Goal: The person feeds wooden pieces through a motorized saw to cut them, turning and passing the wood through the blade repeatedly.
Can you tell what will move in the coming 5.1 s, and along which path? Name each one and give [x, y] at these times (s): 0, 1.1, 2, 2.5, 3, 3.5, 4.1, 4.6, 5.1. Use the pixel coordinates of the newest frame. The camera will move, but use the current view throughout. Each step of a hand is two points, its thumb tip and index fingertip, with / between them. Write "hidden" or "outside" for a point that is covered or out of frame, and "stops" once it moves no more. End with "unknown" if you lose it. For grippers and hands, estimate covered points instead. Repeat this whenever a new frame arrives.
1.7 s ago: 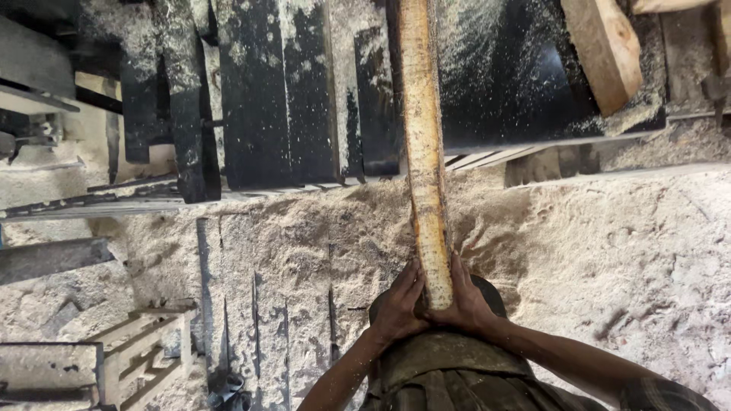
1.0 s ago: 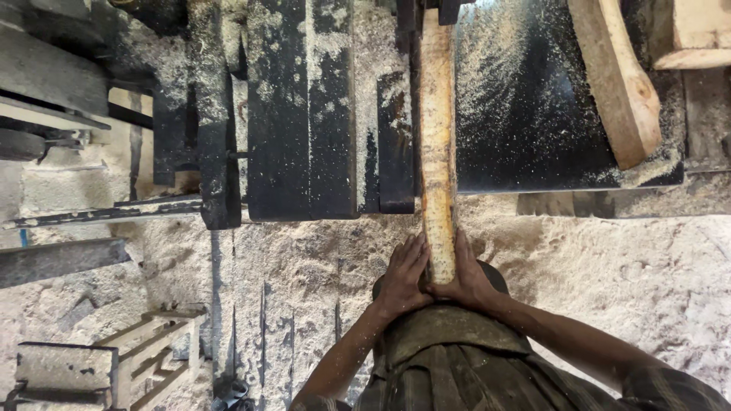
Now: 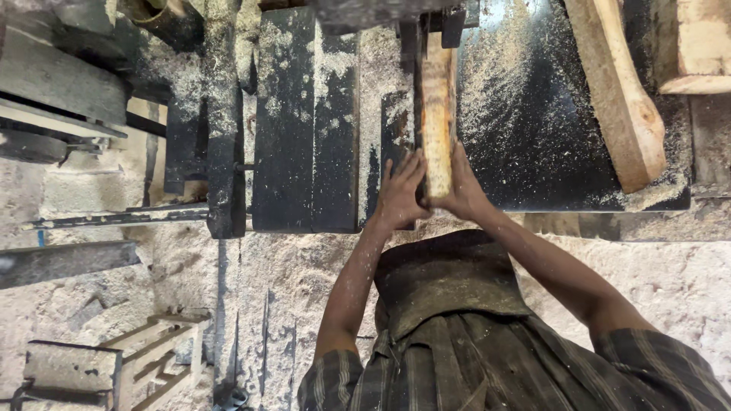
long plank with yellow edge: [437, 108] hidden [646, 129] [646, 129] [646, 129] [646, 129] [646, 129] [584, 120] [449, 204]
plank with reddish knot and flared end: [617, 91] [571, 88] [421, 196] [418, 154] [419, 129] [427, 105] [421, 85] [546, 90] [546, 90]
left hand: [434, 216]/[421, 158] [442, 260]/[415, 218] [438, 340]/[419, 301] [434, 310]/[411, 273] [442, 256]/[404, 202] [442, 203]/[409, 150] [438, 154]/[406, 104] [431, 179]/[396, 145] [442, 356]/[434, 319]
right hand: [421, 204]/[461, 138] [551, 108]/[581, 69] [408, 301]/[437, 246] [402, 269]/[432, 214] [411, 200]/[436, 170] [413, 149]/[441, 118] [445, 115]/[470, 78] [563, 172]/[600, 147] [417, 314]/[465, 272]

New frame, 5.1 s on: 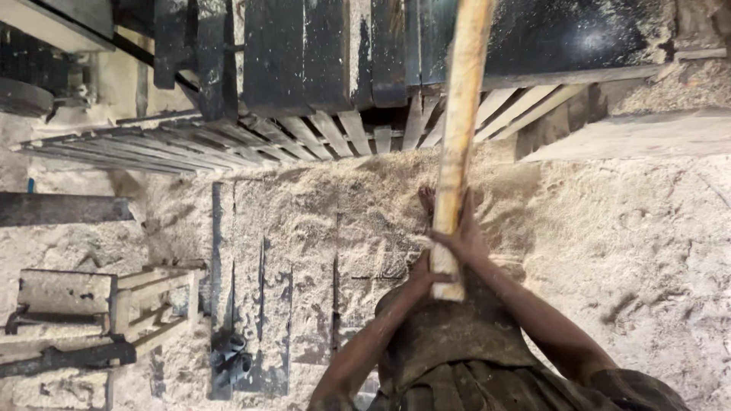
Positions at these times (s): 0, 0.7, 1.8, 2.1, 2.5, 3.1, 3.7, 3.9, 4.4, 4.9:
long plank with yellow edge: [461, 131] [423, 148] [416, 109] [421, 98] [422, 68] [426, 35] [422, 6] outside [580, 1] [580, 1]
plank with reddish knot and flared end: outside outside outside outside outside outside outside outside outside [498, 30]
left hand: [453, 278]/[445, 246] [433, 307]/[426, 274] [429, 265]/[426, 242] [444, 236]/[426, 203] [453, 192]/[408, 135] [453, 119]/[412, 69] [442, 39]/outside [433, 7]/outside [433, 55]/[397, 20] [477, 155]/[444, 126]
right hand: [429, 231]/[479, 188] [407, 263]/[447, 212] [402, 212]/[441, 160] [409, 190]/[447, 135] [413, 133]/[451, 92] [415, 65]/[452, 28] [438, 42]/[446, 25] [447, 47]/[451, 24] outside [484, 95]/[508, 54]

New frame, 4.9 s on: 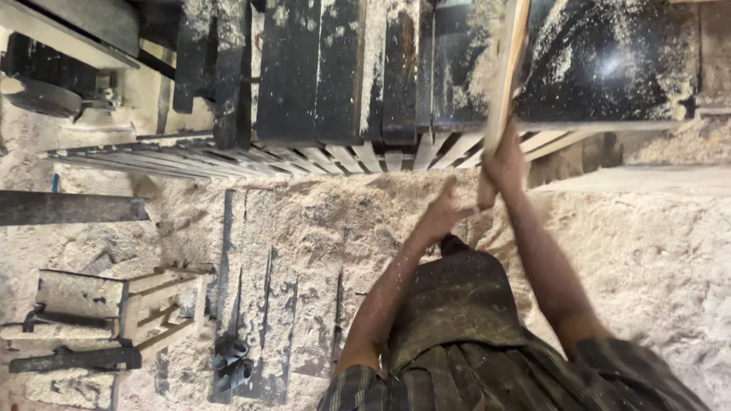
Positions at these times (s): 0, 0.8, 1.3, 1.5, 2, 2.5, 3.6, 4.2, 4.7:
plank with reddish knot and flared end: [505, 91] [446, 134] [400, 216] [380, 229] [448, 173] [387, 243] [395, 56] [417, 31] [425, 25]
left hand: [480, 210]/[450, 175] [462, 254]/[449, 217] [454, 282]/[451, 251] [452, 314]/[447, 269] [443, 286]/[437, 254] [452, 302]/[450, 270] [431, 242]/[415, 212] [430, 216]/[426, 193] [438, 219]/[410, 179]
right hand: [490, 148]/[514, 112] [479, 148]/[488, 85] [459, 235]/[478, 178] [433, 274]/[456, 225] [487, 151]/[498, 94] [448, 262]/[465, 210] [404, 214]/[429, 166] [407, 153]/[430, 128] [425, 201]/[434, 166]

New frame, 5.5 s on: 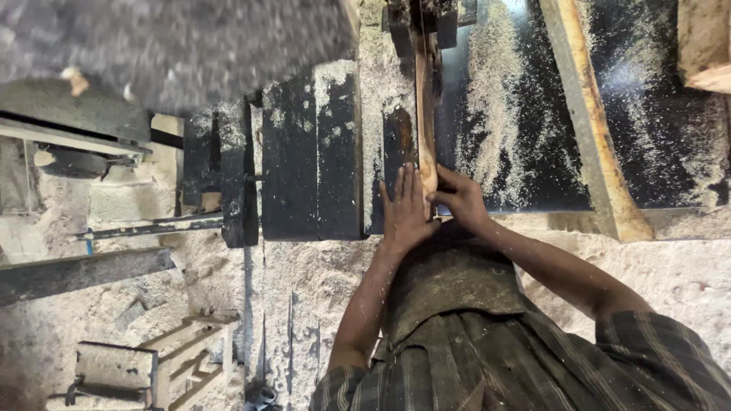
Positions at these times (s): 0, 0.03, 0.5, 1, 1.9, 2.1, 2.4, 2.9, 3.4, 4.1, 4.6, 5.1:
long plank with yellow edge: [588, 116] [588, 116] [588, 116] [490, 152] [420, 223] [417, 222] [420, 225] [419, 223] [419, 201] [423, 154] [430, 117] [438, 82]
plank with reddish knot and flared end: [426, 120] [426, 116] [412, 74] hidden hidden hidden hidden hidden hidden hidden hidden hidden
left hand: [439, 223]/[412, 168] [439, 218]/[412, 162] [422, 133]/[395, 105] [480, 275]/[452, 236] [441, 378]/[418, 332] [436, 379]/[417, 330] [435, 379]/[421, 330] [435, 378]/[419, 327] [433, 350]/[421, 303] [444, 291]/[414, 237] [448, 217]/[416, 172] [453, 163]/[423, 118]
right hand: [430, 197]/[437, 167] [430, 193]/[437, 163] [492, 106]/[524, 67] [468, 208]/[498, 175] [408, 346]/[439, 290] [404, 342]/[436, 287] [398, 338]/[433, 287] [400, 333]/[437, 281] [403, 308]/[438, 256] [418, 244]/[438, 207] [443, 255]/[441, 189] [447, 193]/[448, 128]

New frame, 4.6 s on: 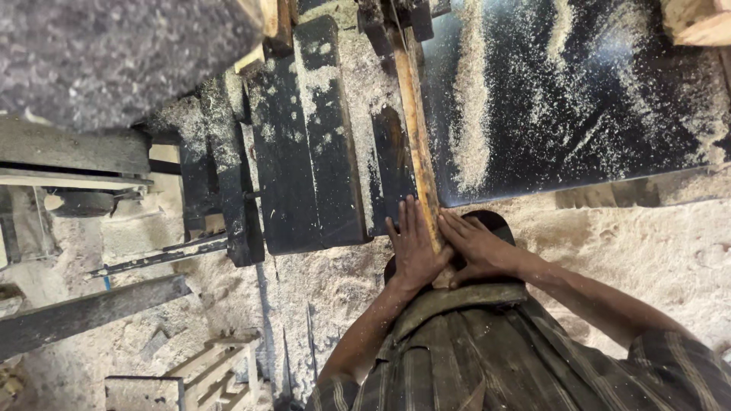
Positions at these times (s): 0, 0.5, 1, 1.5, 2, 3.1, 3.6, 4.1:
long plank with yellow edge: [419, 148] [423, 113] [416, 88] [440, 70] hidden hidden hidden hidden
left hand: [451, 244]/[413, 203] [450, 189]/[413, 148] [398, 154]/[370, 132] [272, 197]/[269, 171] [270, 216]/[271, 188] [266, 201]/[266, 209] [259, 195]/[260, 194] [313, 211]/[296, 200]
right hand: [450, 286]/[440, 217] [446, 224]/[439, 156] [426, 146]/[433, 117] [454, 147]/[452, 128] [492, 177]/[490, 163] [449, 190]/[450, 177] [655, 33]/[715, 8] unknown

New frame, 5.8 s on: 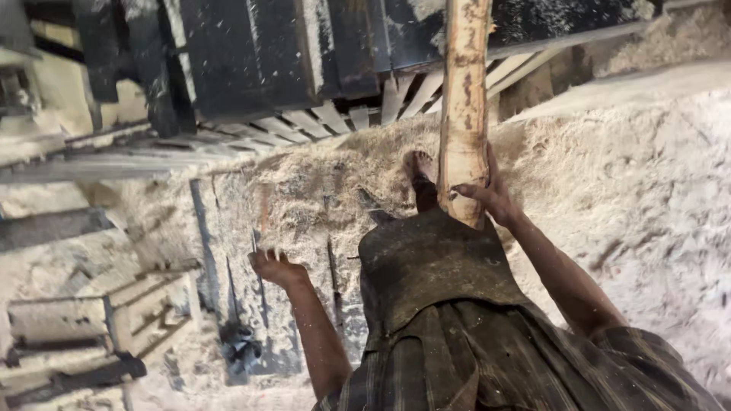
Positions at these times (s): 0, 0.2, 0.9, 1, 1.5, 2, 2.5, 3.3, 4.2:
thick slab with dark bark patches: [465, 108] [440, 101] [379, 62] [379, 58] [382, 37] outside outside outside outside
left hand: [269, 250]/[268, 248] [400, 229]/[385, 203] [407, 216]/[381, 165] [407, 212]/[382, 161] [410, 201]/[384, 150] [409, 164]/[381, 114] [406, 110]/[376, 61] [405, 32]/outside [384, 22]/outside
right hand: [463, 190]/[484, 142] [446, 185]/[469, 139] [401, 183]/[426, 134] [401, 179]/[425, 130] [408, 155]/[430, 116] [412, 116]/[430, 79] [406, 50]/[422, 14] outside outside

